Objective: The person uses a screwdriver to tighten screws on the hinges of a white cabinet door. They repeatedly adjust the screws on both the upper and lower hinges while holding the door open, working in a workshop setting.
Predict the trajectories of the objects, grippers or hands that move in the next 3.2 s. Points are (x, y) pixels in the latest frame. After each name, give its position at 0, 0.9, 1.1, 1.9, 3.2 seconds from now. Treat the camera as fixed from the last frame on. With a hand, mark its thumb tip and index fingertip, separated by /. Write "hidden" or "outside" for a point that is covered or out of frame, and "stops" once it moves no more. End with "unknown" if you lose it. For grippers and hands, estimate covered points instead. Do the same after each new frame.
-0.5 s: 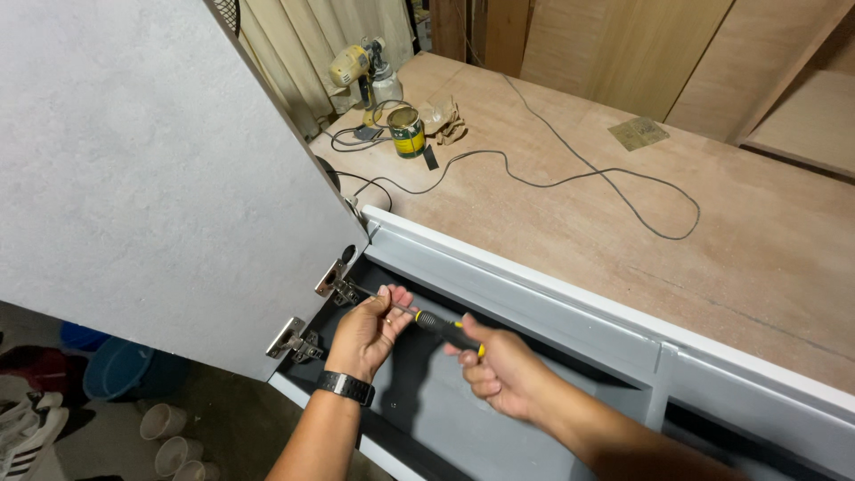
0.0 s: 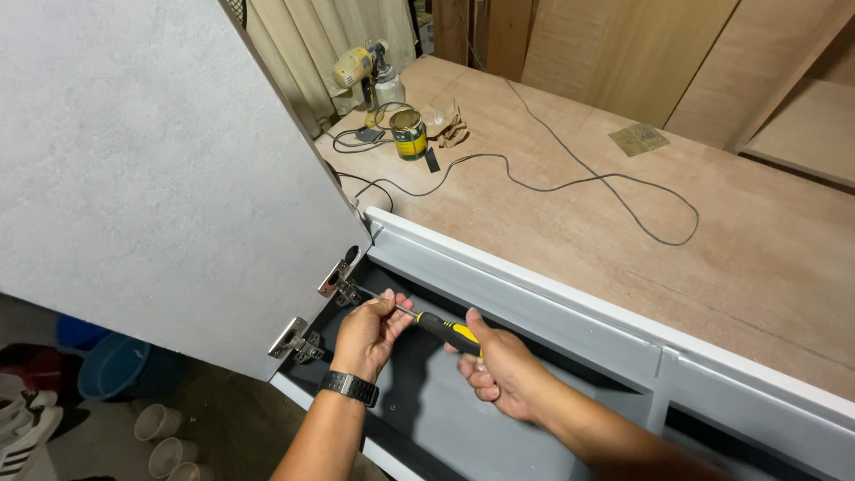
black and yellow screwdriver: (425, 319) (423, 319) (427, 319) (426, 320) outside
left hand: (392, 294)/(394, 297) (390, 286)/(386, 299) (391, 285)/(383, 300) (393, 293)/(395, 296) (151, 420)/(194, 422)
right hand: (470, 311)/(450, 351) (450, 344)/(451, 330) (460, 318)/(456, 331) (442, 345)/(445, 319) outside

